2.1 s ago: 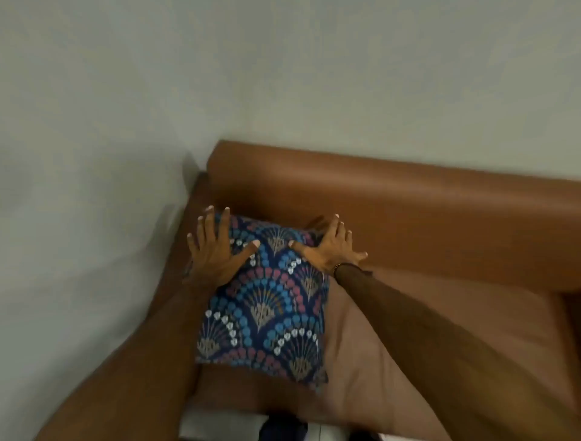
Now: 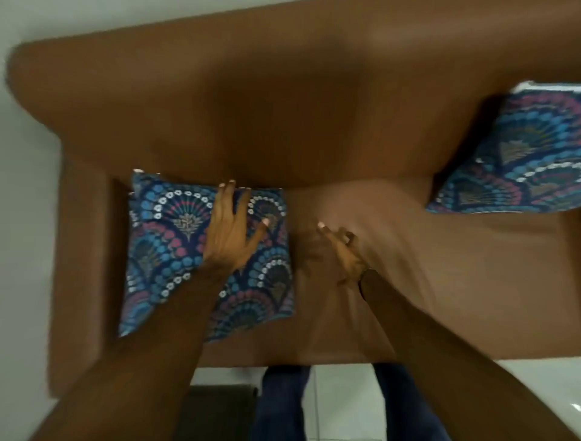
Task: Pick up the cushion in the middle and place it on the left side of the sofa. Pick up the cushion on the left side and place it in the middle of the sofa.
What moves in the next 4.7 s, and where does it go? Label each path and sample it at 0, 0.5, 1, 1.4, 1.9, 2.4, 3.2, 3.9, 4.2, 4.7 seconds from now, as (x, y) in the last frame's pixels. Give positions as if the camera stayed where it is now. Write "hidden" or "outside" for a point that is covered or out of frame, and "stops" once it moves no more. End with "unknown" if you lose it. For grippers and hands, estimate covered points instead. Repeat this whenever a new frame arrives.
blue fan-patterned cushion: hidden (221, 259) (374, 166) (377, 171) (377, 171) (377, 171) (377, 171) (362, 171) (367, 168) (382, 167)
blue fan-patterned cushion: hidden (170, 262) (170, 262) (170, 262) (220, 258) (219, 174) (175, 196) stops

